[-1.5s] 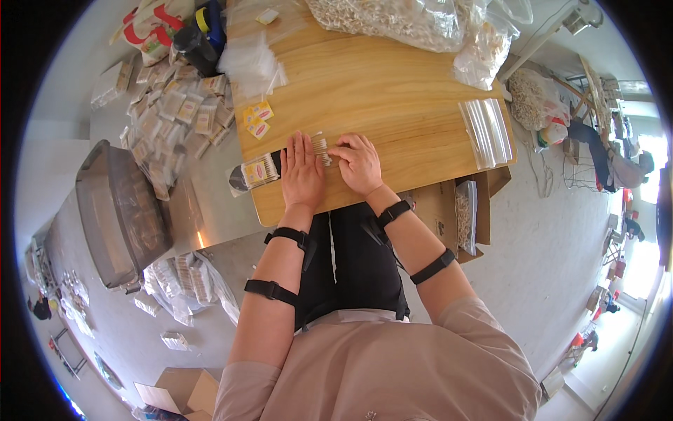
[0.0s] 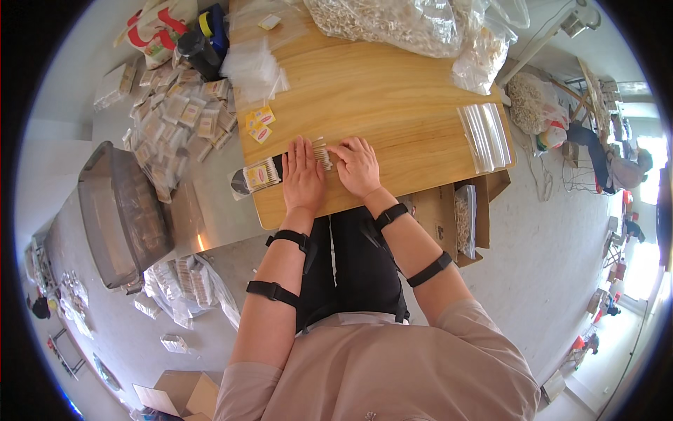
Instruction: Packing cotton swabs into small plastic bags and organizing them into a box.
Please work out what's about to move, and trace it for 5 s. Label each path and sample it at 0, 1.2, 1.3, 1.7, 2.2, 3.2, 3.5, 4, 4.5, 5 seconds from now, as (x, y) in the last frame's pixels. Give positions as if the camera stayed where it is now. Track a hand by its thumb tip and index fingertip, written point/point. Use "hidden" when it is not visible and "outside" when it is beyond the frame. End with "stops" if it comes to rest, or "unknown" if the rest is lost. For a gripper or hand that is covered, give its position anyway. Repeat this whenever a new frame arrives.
row of aligned cotton swabs: (320, 155) (319, 155) (319, 155) (319, 156) (315, 155) (292, 165) (285, 168) (275, 169) (267, 171) (258, 174)
single cotton swab: hidden (323, 153) (332, 152) (399, 131) stops
right hand: (340, 159)/(330, 150) (333, 153)/(333, 151) (347, 151)/(346, 148) (392, 151)/(394, 137) (325, 165)/(321, 140) unknown

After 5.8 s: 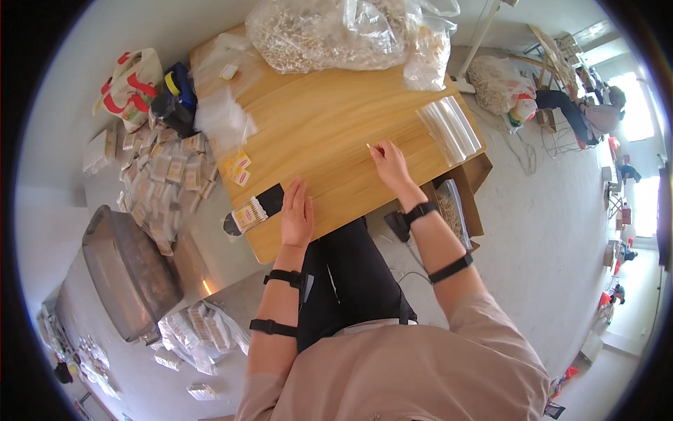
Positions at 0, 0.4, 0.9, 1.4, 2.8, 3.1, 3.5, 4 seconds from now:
single cotton swab: (372, 149) (353, 191) (353, 237) (361, 275) (312, 185) stops
large clear bag of cotton swabs: (328, 34) (328, 34) (328, 34) (328, 34) (333, 15) (321, 22) (306, 31) (325, 28)
left hand: (308, 198)/(304, 184) (344, 209)/(338, 191) (344, 237)/(338, 228) (301, 274)/(314, 251) (309, 199)/(296, 179) (321, 200)/(310, 179) (309, 207)/(297, 189) (322, 200)/(311, 181)
right hand: (372, 150)/(376, 148) (356, 167)/(350, 165) (359, 204)/(358, 196) (383, 245)/(382, 236) (414, 0)/outside outside outside (363, 14)/(358, 5)

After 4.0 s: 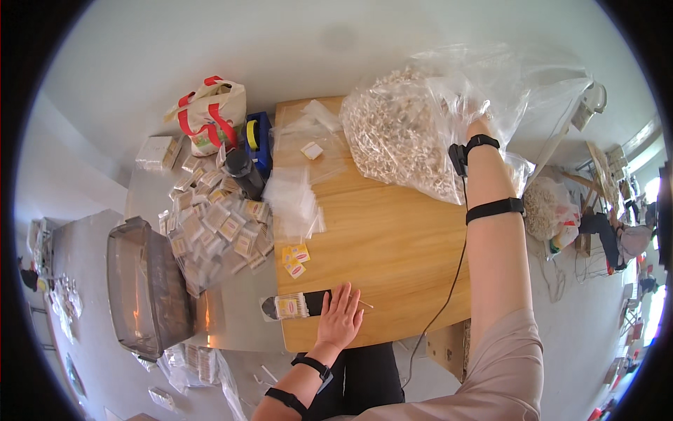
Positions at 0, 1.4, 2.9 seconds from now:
handful of loose cotton swabs: hidden (536, 152) (365, 256)
left hand: (360, 311)/(357, 291) (356, 305)/(353, 286) (341, 290)/(337, 280)
right hand: (449, 131)/(447, 119) (539, 150)/(540, 145) (363, 305)/(366, 303)

